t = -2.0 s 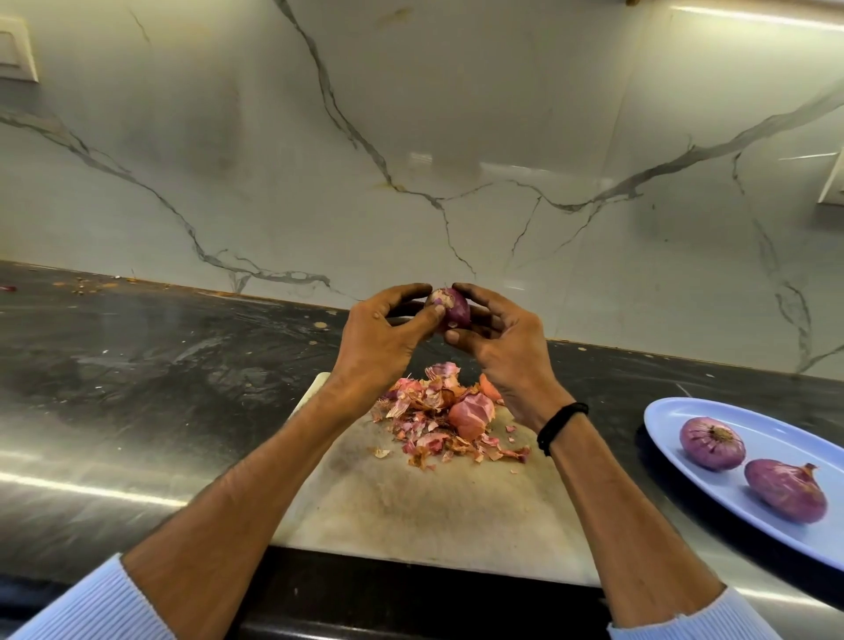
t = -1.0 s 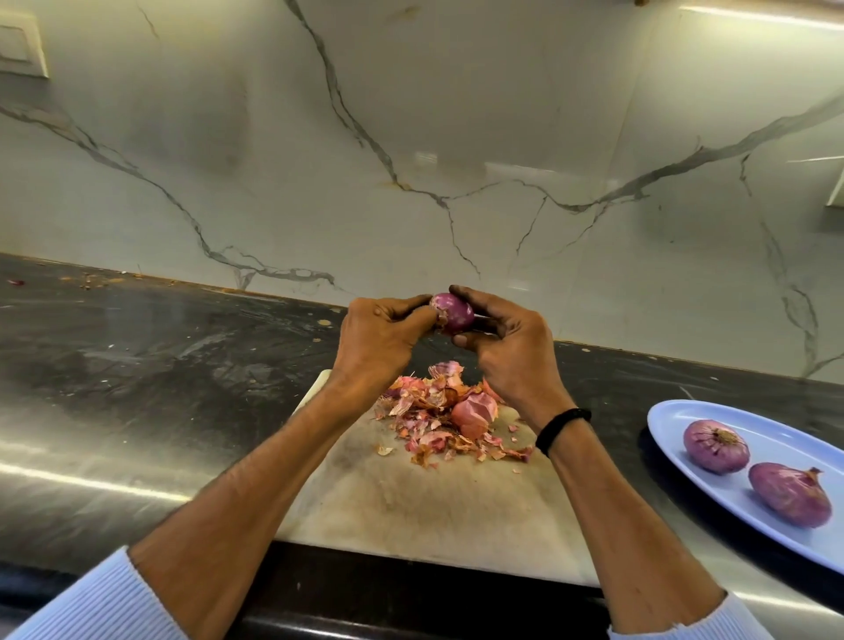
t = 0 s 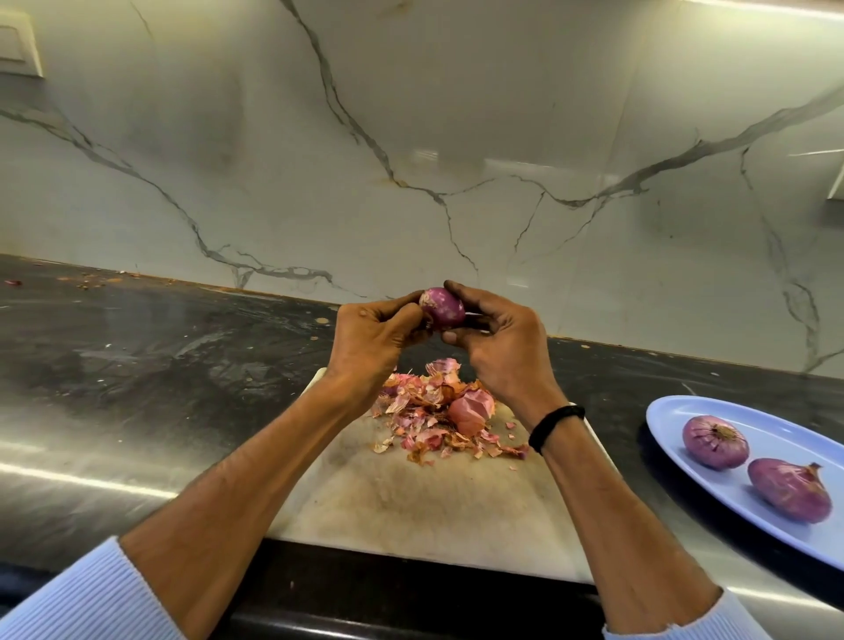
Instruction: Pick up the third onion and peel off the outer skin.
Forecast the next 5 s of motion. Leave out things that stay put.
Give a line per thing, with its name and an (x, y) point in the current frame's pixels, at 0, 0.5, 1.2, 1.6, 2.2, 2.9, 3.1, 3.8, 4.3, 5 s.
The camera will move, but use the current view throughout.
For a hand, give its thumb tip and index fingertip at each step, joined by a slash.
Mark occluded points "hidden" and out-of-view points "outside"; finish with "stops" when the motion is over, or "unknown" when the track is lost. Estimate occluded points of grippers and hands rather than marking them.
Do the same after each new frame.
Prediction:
left hand: (421, 308)/(428, 292) (421, 308)/(426, 302) (422, 307)/(430, 290) (409, 296)/(417, 296) (434, 298)/(431, 297) (435, 312)/(435, 298) (428, 306)/(433, 298) (432, 308)/(435, 291) (439, 311)/(435, 296) (427, 307)/(431, 291)
right hand: (445, 338)/(449, 285) (444, 342)/(445, 290) (442, 334)/(453, 282) (446, 332)/(457, 280) (443, 337)/(449, 288) (432, 338)/(446, 302) (434, 337)/(451, 301) (439, 336)/(458, 298) (435, 340)/(455, 302) (443, 331)/(466, 295)

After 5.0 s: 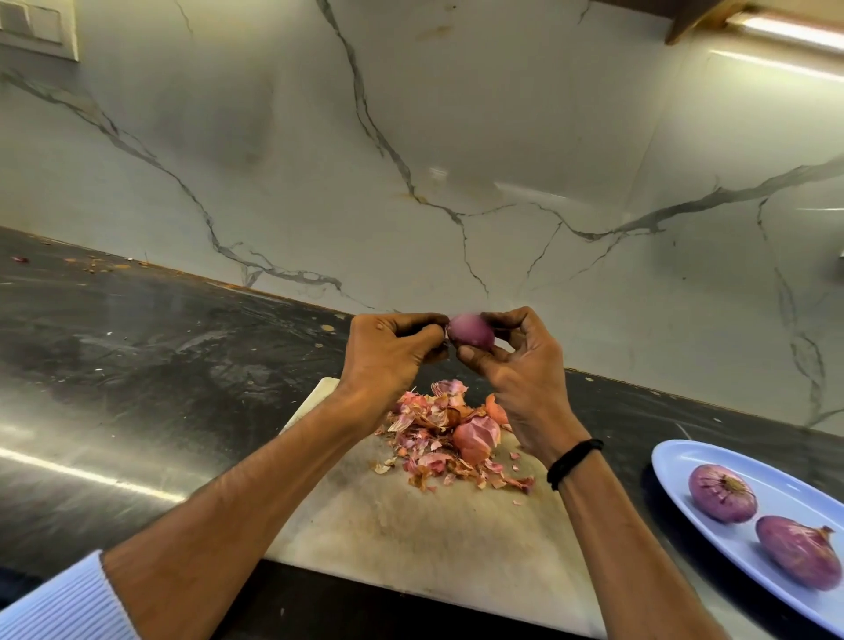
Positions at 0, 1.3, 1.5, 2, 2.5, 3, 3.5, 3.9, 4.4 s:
left hand: (443, 327)/(450, 312) (426, 318)/(438, 340) (439, 322)/(447, 328) (460, 319)/(460, 316) (465, 331)/(461, 330) (461, 332)/(456, 328) (455, 324)/(456, 311) (460, 336)/(455, 327) (455, 342)/(449, 332)
right hand: (457, 354)/(484, 319) (477, 342)/(491, 316) (481, 340)/(493, 314) (475, 345)/(488, 312) (464, 356)/(478, 321) (464, 360)/(478, 325) (466, 357)/(480, 324) (463, 369)/(472, 318) (462, 378)/(472, 326)

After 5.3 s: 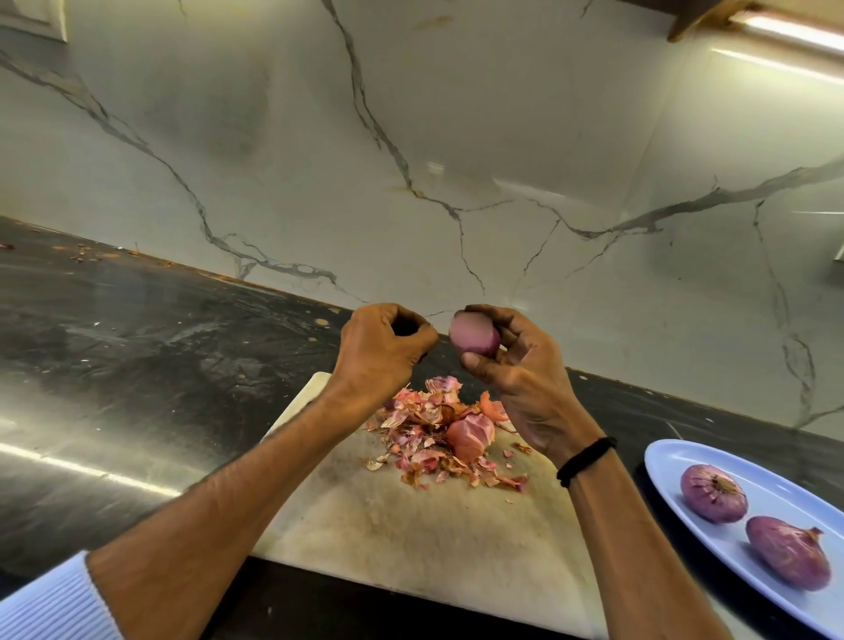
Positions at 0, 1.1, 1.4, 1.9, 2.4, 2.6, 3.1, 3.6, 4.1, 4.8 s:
left hand: (428, 327)/(429, 327) (455, 341)/(447, 328) (457, 349)/(449, 341) (447, 319)/(451, 318) (442, 331)/(446, 319) (425, 332)/(429, 317) (452, 331)/(448, 321) (441, 343)/(441, 335) (465, 329)/(461, 323) (459, 326)/(454, 321)
right hand: (460, 365)/(469, 315) (455, 371)/(463, 324) (454, 379)/(459, 329) (470, 359)/(479, 311) (473, 364)/(473, 317) (472, 362)/(467, 316) (465, 352)/(470, 312) (475, 347)/(469, 310) (485, 336)/(481, 304) (475, 343)/(475, 307)

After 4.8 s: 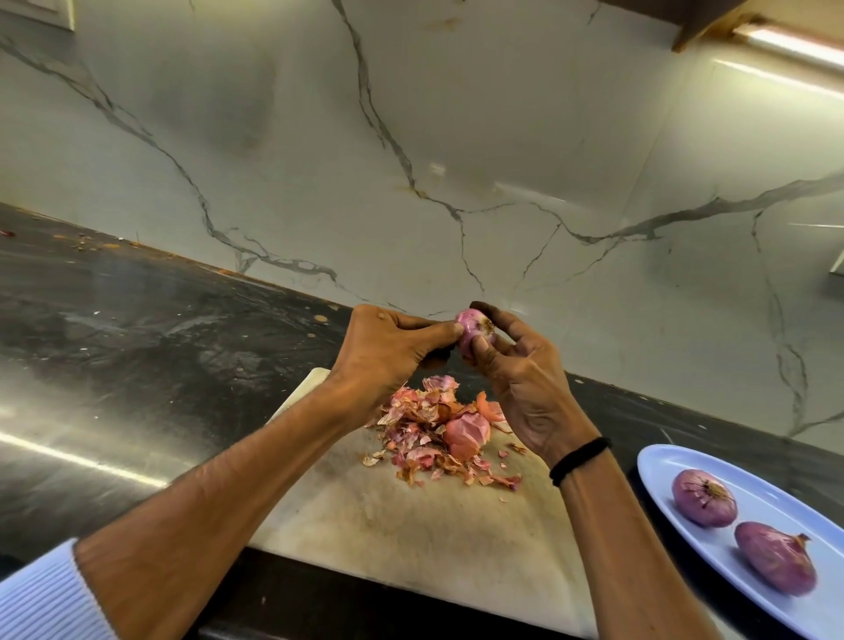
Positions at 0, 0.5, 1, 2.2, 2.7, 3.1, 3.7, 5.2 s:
left hand: (459, 326)/(454, 320) (452, 332)/(449, 329) (434, 321)/(443, 333) (448, 329)/(446, 320) (449, 328)/(450, 313) (463, 329)/(451, 317) (455, 333)/(451, 315) (446, 315)/(445, 309)
right hand: (474, 343)/(475, 308) (471, 346)/(468, 311) (475, 343)/(463, 317) (473, 347)/(468, 313) (476, 339)/(465, 316) (469, 338)/(464, 318) (484, 329)/(462, 322) (508, 325)/(469, 333)

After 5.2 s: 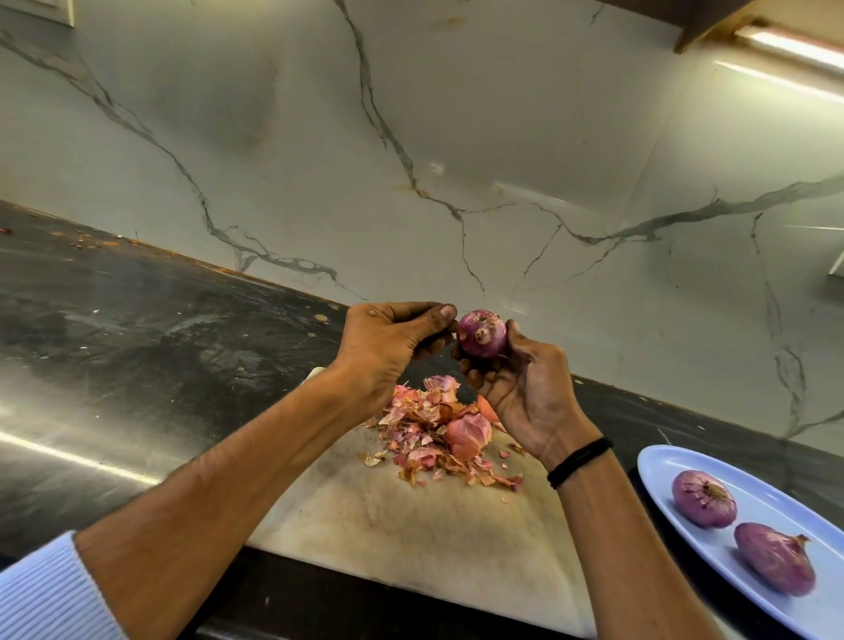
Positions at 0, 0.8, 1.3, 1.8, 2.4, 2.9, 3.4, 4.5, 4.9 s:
small red onion: (481, 334) (460, 345) (471, 339) (469, 342) (466, 347) (466, 347) (467, 344) (475, 355) (465, 348)
left hand: (448, 315)/(448, 309) (459, 325)/(449, 317) (447, 327)/(445, 311) (454, 331)/(449, 319) (454, 336)/(449, 325) (451, 336)/(446, 323) (460, 336)/(451, 317) (459, 334)/(462, 319) (451, 326)/(454, 318)
right hand: (510, 326)/(471, 333) (481, 324)/(450, 337) (498, 314)/(464, 335) (488, 318)/(457, 340) (486, 323)/(458, 346) (487, 321)/(457, 346) (488, 318)/(457, 341) (500, 330)/(460, 361) (486, 322)/(452, 355)

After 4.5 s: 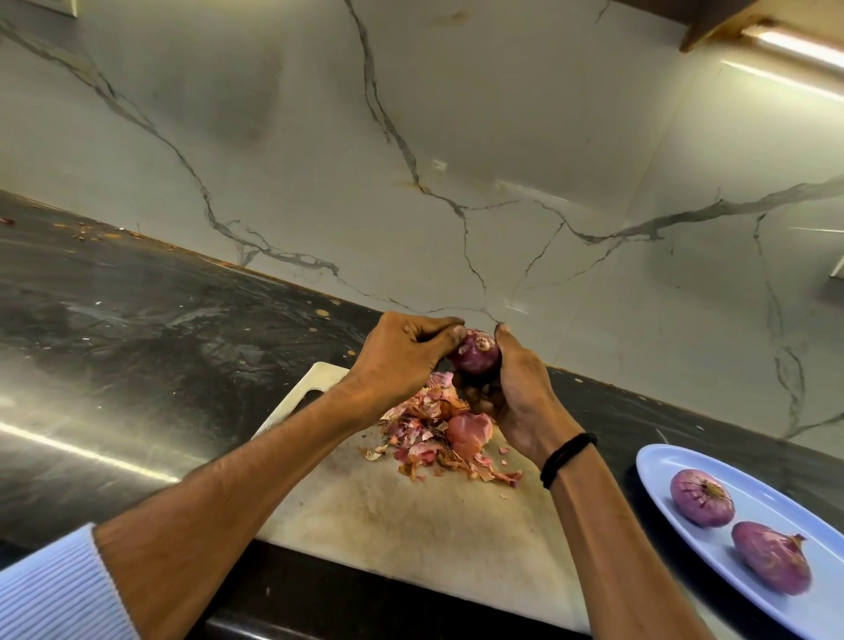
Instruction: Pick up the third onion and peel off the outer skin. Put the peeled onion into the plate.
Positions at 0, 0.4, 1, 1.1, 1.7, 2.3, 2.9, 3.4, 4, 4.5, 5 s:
small red onion: (476, 351) (466, 344) (468, 341) (458, 337) (451, 335) (453, 322) (455, 324) (445, 322) (560, 357) outside hidden
left hand: (460, 330)/(463, 316) (453, 322)/(455, 314) (456, 320)/(462, 321) (442, 304)/(452, 335) (431, 307)/(441, 335) (442, 312)/(455, 309) (438, 308)/(457, 325) (422, 301)/(440, 322) (459, 322)/(448, 359) (493, 353)/(478, 383) (500, 383)/(477, 374)
right hand: (501, 326)/(461, 357) (487, 318)/(453, 351) (493, 320)/(460, 351) (492, 324)/(456, 355) (465, 325)/(454, 329) (464, 333)/(474, 317) (489, 339)/(480, 330) (442, 357)/(473, 298) (533, 373)/(580, 353) (836, 523)/outside (832, 551)/outside

